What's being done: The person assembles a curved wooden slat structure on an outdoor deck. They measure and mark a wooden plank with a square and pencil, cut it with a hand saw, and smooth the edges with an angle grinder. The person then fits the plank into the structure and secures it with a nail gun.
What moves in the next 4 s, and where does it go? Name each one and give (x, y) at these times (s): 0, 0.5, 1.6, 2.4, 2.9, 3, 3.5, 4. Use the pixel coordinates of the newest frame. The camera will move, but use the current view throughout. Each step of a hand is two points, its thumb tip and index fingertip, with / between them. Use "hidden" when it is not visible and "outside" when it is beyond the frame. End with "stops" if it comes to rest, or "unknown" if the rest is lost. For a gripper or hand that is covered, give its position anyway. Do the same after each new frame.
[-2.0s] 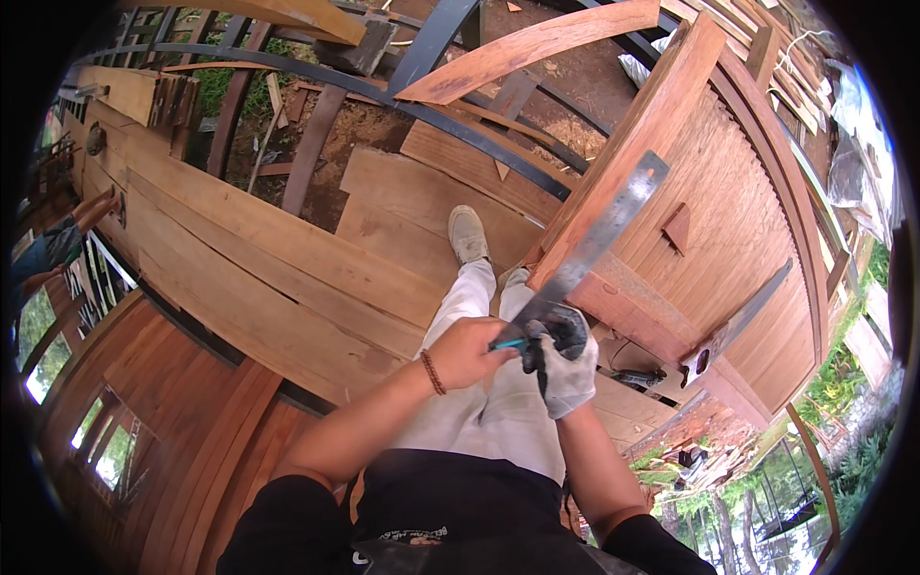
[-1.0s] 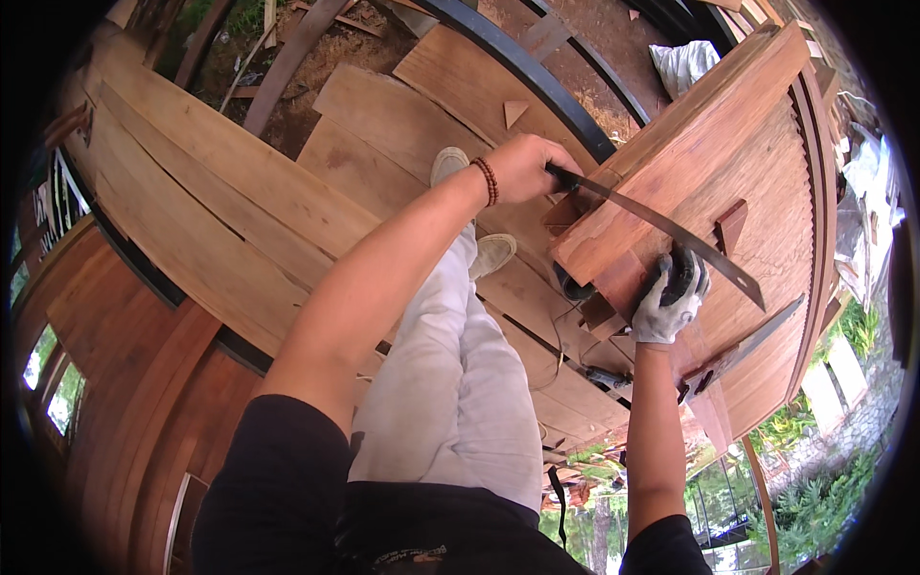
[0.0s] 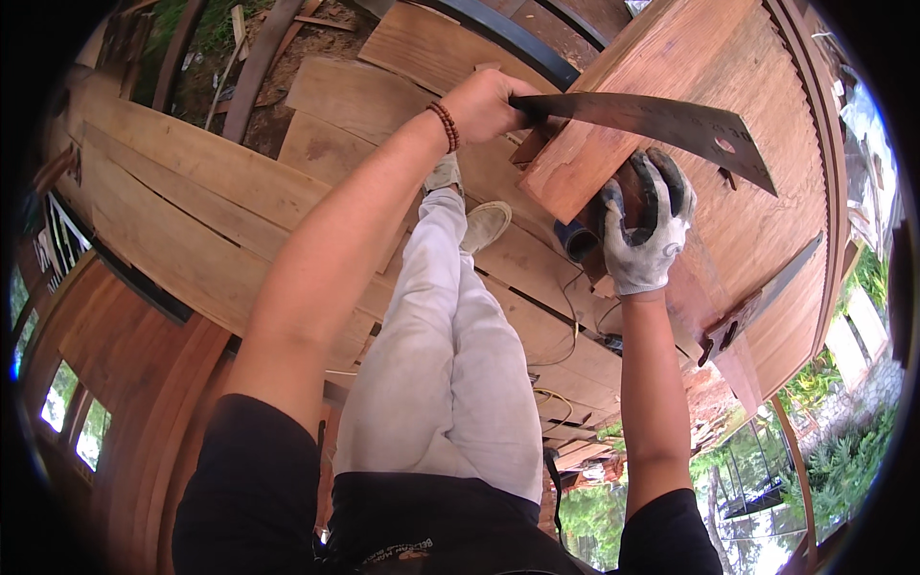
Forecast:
steel try square with teal handle: (640, 116) (640, 115) outside (754, 2) outside outside (725, 2) (709, 1)
left hand: (537, 120)/(544, 115) (539, 119)/(542, 117) outside outside outside outside outside outside
right hand: (612, 192)/(638, 158) (610, 193)/(635, 155) (775, 47)/(797, 36) (760, 45)/(782, 27) (750, 38)/(764, 13) (745, 35)/(758, 11) (738, 37)/(752, 17) (737, 35)/(751, 14)

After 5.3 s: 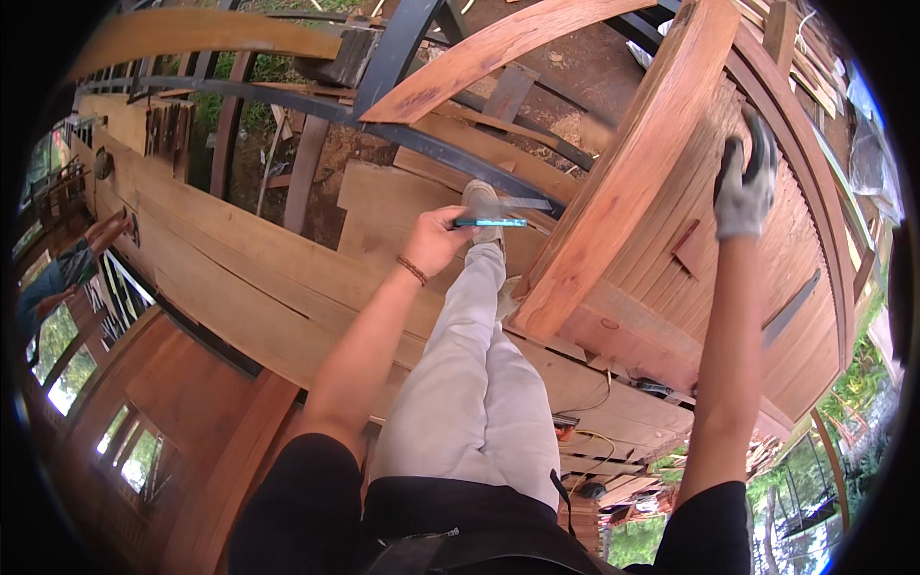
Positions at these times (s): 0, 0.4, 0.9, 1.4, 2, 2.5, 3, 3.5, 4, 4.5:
steel try square with teal handle: (503, 213) (555, 255) (569, 276) (552, 282) (375, 228) (652, 326) (716, 306) (673, 335) stops
straight reddish wooden plank: (640, 165) (640, 165) (640, 165) (640, 165) (640, 165) (640, 165) (643, 131) (657, 137) (664, 147) (639, 153)
left hand: (475, 231)/(481, 219) (510, 258)/(518, 247) (527, 253)/(539, 242) (526, 248)/(535, 236) (410, 285)/(408, 275) (557, 388)/(549, 370) (661, 211)/(668, 172) (659, 222)/(675, 192) (662, 243)/(677, 218) (617, 287)/(629, 270)
right hand: (737, 137)/(747, 111) (612, 313)/(621, 286) (599, 305)/(608, 283) (582, 303)/(596, 281) (574, 350)/(604, 335) (545, 394)/(580, 368) (654, 338)/(684, 329) (683, 163)/(702, 141) (665, 80)/(667, 56) (643, 104)/(655, 76)

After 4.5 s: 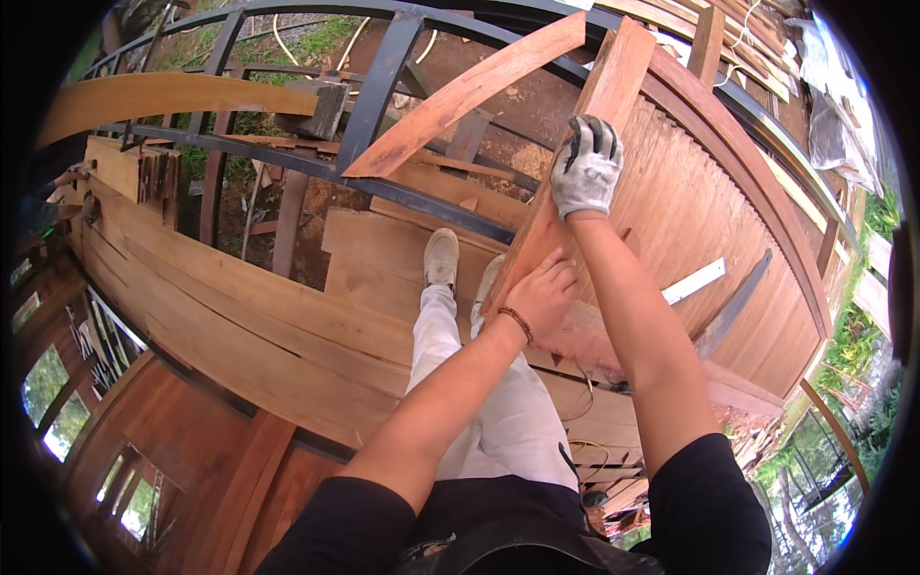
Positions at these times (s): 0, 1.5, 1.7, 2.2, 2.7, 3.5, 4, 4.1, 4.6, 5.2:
straight reddish wooden plank: (578, 180) (566, 214) (568, 212) (568, 214) (574, 210) (538, 233) (519, 192) (517, 193) (532, 240) (551, 237)
dark green pencil: hidden hidden (640, 456) (474, 492) (478, 317) (465, 312) (440, 302) (437, 300) (452, 309) (464, 321)
left hand: (568, 297)/(577, 281) outside/(729, 564) (605, 458)/(630, 451) (476, 500)/(484, 495) (465, 313)/(468, 313) (466, 314)/(472, 310) (447, 303)/(457, 302) (446, 304)/(455, 303) (460, 312)/(467, 308) (455, 322)/(464, 319)
right hand: (570, 140)/(577, 114) (580, 142)/(576, 126) (577, 144)/(573, 127) (586, 148)/(580, 130) (590, 151)/(583, 132) (556, 147)/(565, 125) (547, 139)/(552, 122) (547, 140)/(552, 122) (549, 147)/(562, 123) (584, 155)/(581, 131)

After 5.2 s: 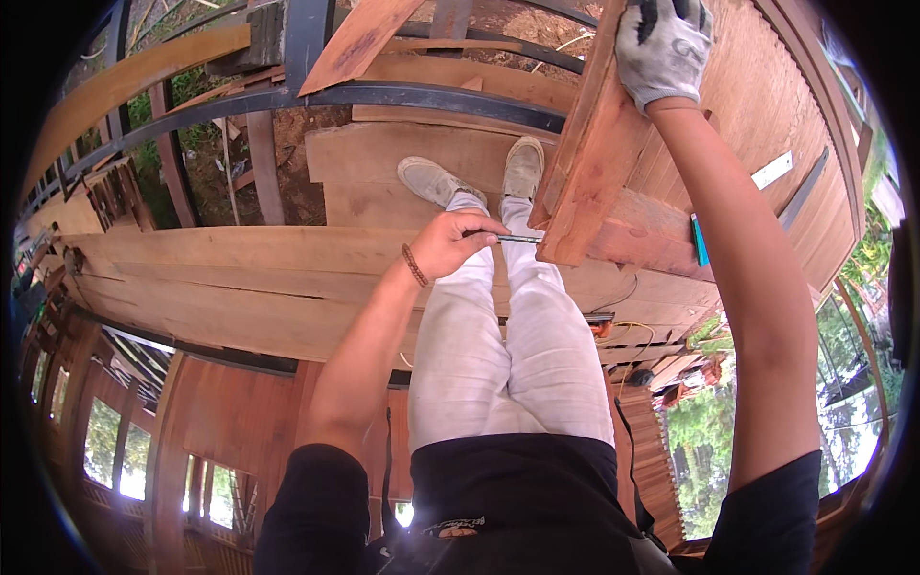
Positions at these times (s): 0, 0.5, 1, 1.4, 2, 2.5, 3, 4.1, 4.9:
straight reddish wooden plank: (621, 122) (641, 102) (650, 48) (636, 16) outside outside outside outside (593, 26)
dark green pencil: (506, 237) (482, 263) (501, 14) outside hidden hidden hidden hidden (754, 120)
left hand: (494, 240)/(505, 233) (465, 253)/(476, 248) (465, 25)/(477, 19) outside unknown
right hand: (644, 12)/outside (644, 10)/outside (632, 32)/outside (604, 44)/outside (588, 28)/outside (584, 21)/outside (583, 22)/outside (586, 38)/outside (589, 93)/(616, 49)

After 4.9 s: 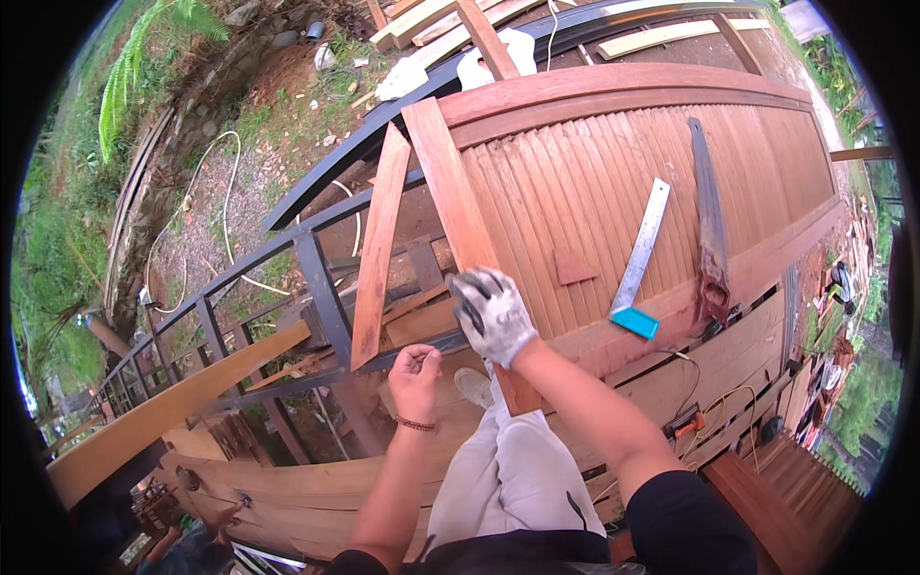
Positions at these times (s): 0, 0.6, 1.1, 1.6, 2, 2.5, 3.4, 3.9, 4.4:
steel try square with teal handle: (637, 263) (637, 263) (637, 263) (637, 263) (637, 263) (637, 260) (633, 287) stops
straight reddish wooden plank: (471, 244) (471, 244) (471, 244) (471, 244) (460, 259) (441, 306) (520, 305) (618, 373) (629, 395)
dark green pencil: (520, 269) (689, 490) hidden hidden hidden hidden hidden hidden hidden
hand saw with dark red handle: (712, 230) (712, 230) (712, 230) (712, 230) (712, 230) (712, 230) (675, 231) (651, 201) (651, 201)
left hand: (438, 352)/(436, 350) (652, 488)/(656, 477) unknown
right hand: (468, 317)/(458, 288) (608, 418)/(603, 402) (628, 398)/(624, 384) (630, 382)/(622, 368) (652, 365)/(656, 343) (617, 328)/(625, 292) (655, 322)/(666, 308) (619, 400)/(634, 382) (665, 379)/(653, 367)

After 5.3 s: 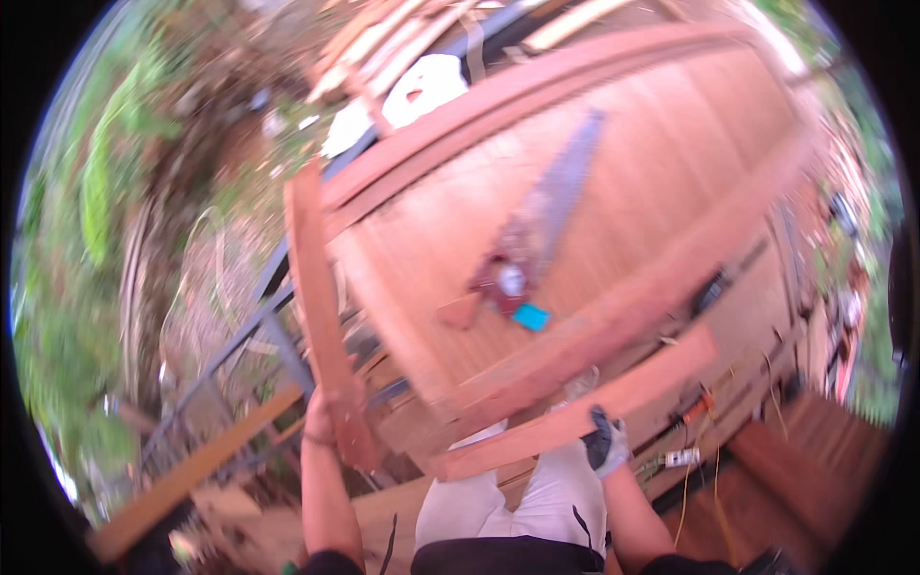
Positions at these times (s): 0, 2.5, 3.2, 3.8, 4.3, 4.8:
straight reddish wooden plank: (582, 417) (684, 205) (702, 218) (719, 196) (697, 170) (693, 170)
wooden plank with mitred ends: (321, 323) (758, 188) stops
black angle grinder: (707, 295) (688, 282) (679, 302) (719, 343) (714, 364) (741, 319)
left hand: (339, 395)/(354, 358) (705, 242)/(703, 198) (711, 242)/(711, 202) (727, 233)/(743, 208) (699, 198)/(717, 180) (769, 359)/(740, 327)
right hand: (597, 410)/(593, 405) (691, 290)/(702, 296) (687, 293)/(694, 292) (733, 337)/(734, 332) (737, 360)/(732, 347) (778, 313)/(759, 306)

